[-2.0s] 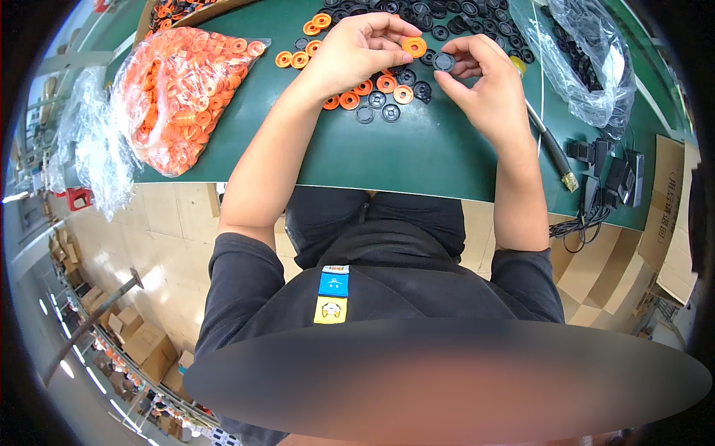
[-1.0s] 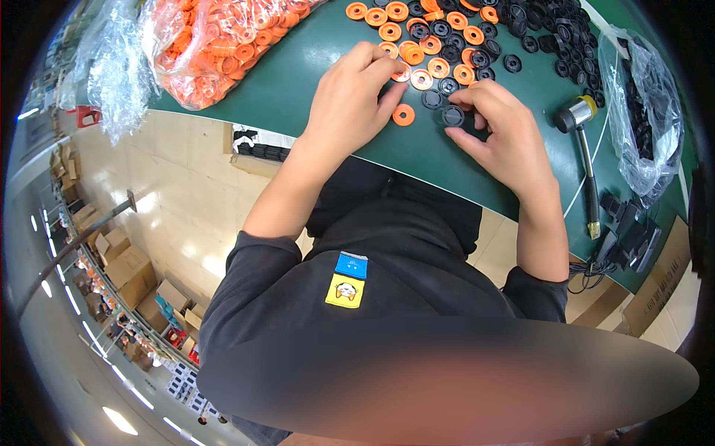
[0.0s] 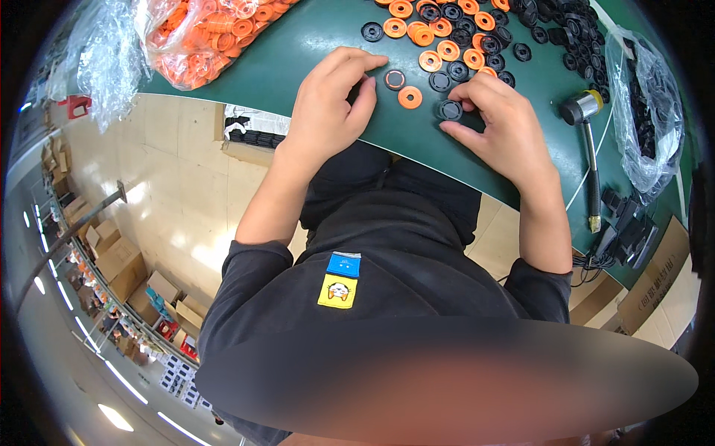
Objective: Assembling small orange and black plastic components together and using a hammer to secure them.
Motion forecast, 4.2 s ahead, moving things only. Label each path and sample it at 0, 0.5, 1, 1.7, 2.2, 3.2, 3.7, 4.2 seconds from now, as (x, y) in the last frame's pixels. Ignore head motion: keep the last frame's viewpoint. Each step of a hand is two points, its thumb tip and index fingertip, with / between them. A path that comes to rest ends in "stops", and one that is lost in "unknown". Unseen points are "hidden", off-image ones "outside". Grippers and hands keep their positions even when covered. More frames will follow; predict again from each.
orange plastic disc: (430, 61) (430, 61) (430, 61) (430, 61) (428, 57) (395, 98) stops
black plastic disc: (450, 110) (448, 112) (448, 112) (449, 104) (456, 115) (448, 130) (454, 120) (451, 113)
left hand: (369, 79)/(380, 62) (386, 95)/(391, 67) (398, 93)/(397, 65) (410, 114)/(417, 91) (416, 67)/(425, 52) (391, 112)/(393, 85) (411, 103)/(417, 82) unknown
right hand: (451, 127)/(461, 102) (449, 128)/(455, 101) (446, 126)/(456, 101) (447, 121)/(456, 94) (458, 130)/(462, 106) (454, 144)/(454, 118) (459, 132)/(465, 110) (449, 127)/(457, 104)

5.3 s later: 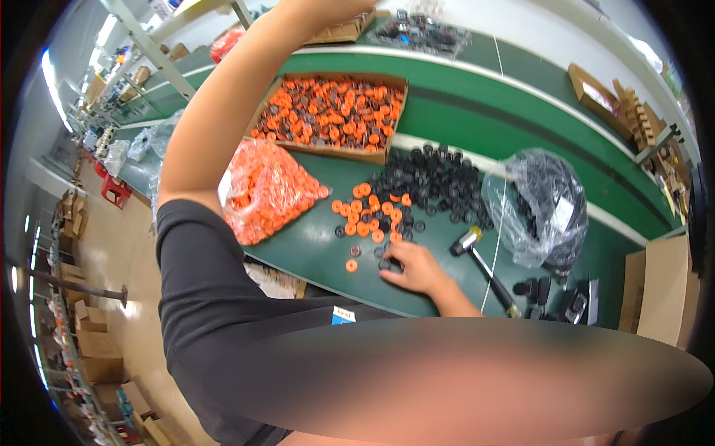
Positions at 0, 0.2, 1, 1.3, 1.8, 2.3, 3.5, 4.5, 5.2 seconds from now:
orange plastic disc: (351, 265) (351, 265) (351, 265) (359, 266) (371, 267) stops
black plastic disc: (384, 265) (383, 268) (378, 281) (376, 272) (380, 271) (381, 270) (377, 272) stops
left hand: outside (394, 216)/(426, 211) (348, 274)/(345, 256) (356, 275)/(357, 259) (367, 278)/(372, 261) (366, 271)/(376, 261) (366, 276)/(375, 266) stops
right hand: (384, 274)/(388, 259) (378, 272)/(382, 256) (376, 289)/(380, 272) (374, 282)/(375, 262) (377, 280)/(381, 259) (380, 278)/(382, 259) (374, 281)/(379, 263) stops

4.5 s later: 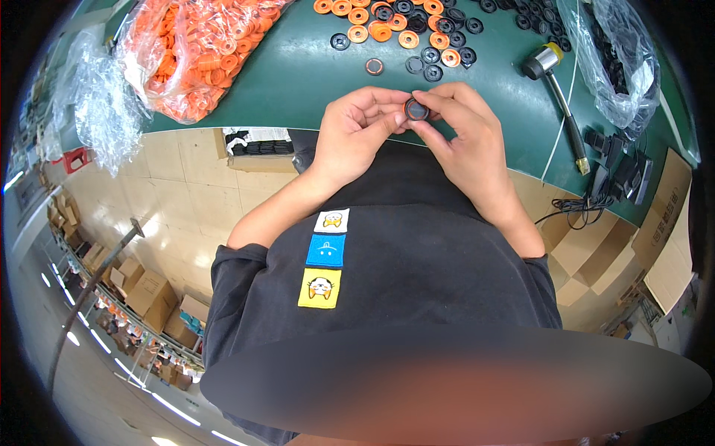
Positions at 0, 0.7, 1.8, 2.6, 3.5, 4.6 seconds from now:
orange plastic disc: (414, 109) (412, 107) (417, 90) (426, 91) (426, 95) (431, 99)
black plastic disc: (417, 109) (415, 108) (417, 92) (425, 91) (426, 96) (431, 99)
left hand: (401, 114)/(409, 99) (399, 110)/(407, 94) (409, 95)/(411, 82) (416, 89)/(417, 79) (418, 98)/(422, 83) (422, 96)/(426, 86)
right hand: (415, 126)/(418, 96) (416, 122)/(417, 95) (419, 95)/(415, 83) (438, 83)/(421, 77) (433, 93)/(424, 79) (447, 93)/(429, 85)

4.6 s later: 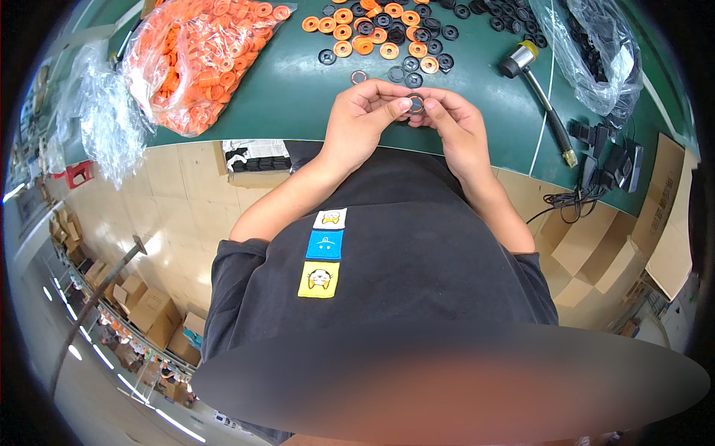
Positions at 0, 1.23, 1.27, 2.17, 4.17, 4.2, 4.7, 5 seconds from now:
orange plastic disc: (414, 105) (477, 87) (477, 86) (477, 86) hidden hidden hidden hidden
black plastic disc: (414, 105) (477, 87) (477, 86) (477, 86) hidden hidden hidden hidden
yellow and black mallet: (544, 101) (524, 122) (525, 125) (515, 134) (534, 130) (533, 128) (540, 111) (540, 111)
left hand: (405, 102)/(409, 93) (463, 94)/(473, 88) (459, 100)/(470, 94) (453, 113)/(459, 108) (470, 99)/(476, 89) (468, 101)/(474, 91) outside (348, 44)/(341, 28)
right hand: (429, 98)/(412, 92) (518, 122)/(521, 114) (516, 128)/(515, 118) (510, 150)/(518, 116) (523, 135)/(532, 112) (523, 133)/(531, 110) (469, 95)/(467, 71) (425, 114)/(421, 97)

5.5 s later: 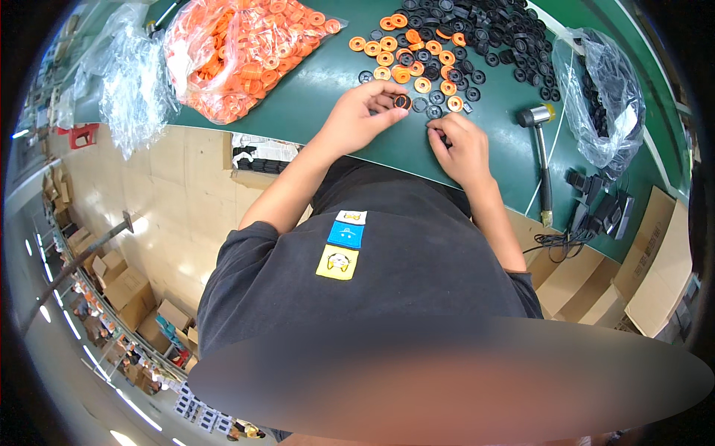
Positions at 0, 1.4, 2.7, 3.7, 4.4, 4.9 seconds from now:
orange and black disc assembly: (402, 101) (425, 29) hidden hidden hidden hidden
orange plastic disc: (401, 75) (401, 75) (430, 109) (427, 118) (443, 122) (446, 127)
black plastic disc: (419, 105) (419, 105) hidden hidden (457, 125) (459, 129)
left hand: (402, 115)/(405, 91) (412, 38)/(424, 9) (426, 117)/(427, 100) (429, 128)/(428, 108) (439, 136)/(448, 113) (436, 134)/(446, 115)
right hand: (433, 130)/(434, 125) (431, 128)/(433, 127) (439, 129)/(445, 109) (435, 131)/(436, 114) (449, 135)/(458, 125) (446, 139)/(458, 114)

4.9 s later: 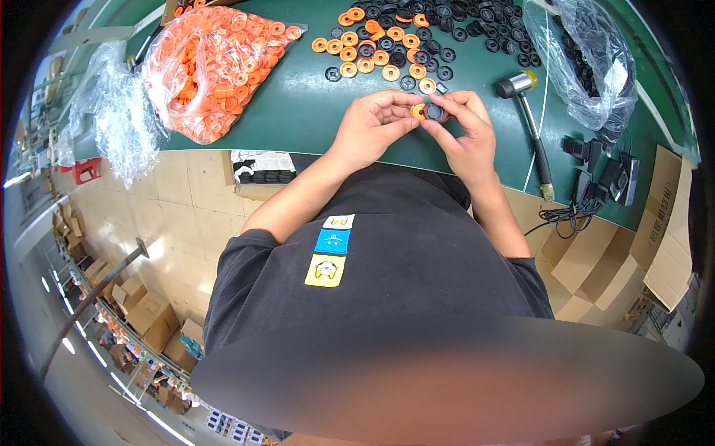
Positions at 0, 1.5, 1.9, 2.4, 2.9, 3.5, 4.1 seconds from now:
orange plastic disc: (420, 111) (420, 120) stops
black plastic disc: (433, 111) (422, 120) (422, 123) stops
right hand: (423, 124)/(430, 97) (414, 134)/(427, 110) (416, 134)/(427, 115) (414, 136)/(426, 116) (415, 138)/(425, 120) (413, 138)/(426, 120) (422, 126)/(413, 113)

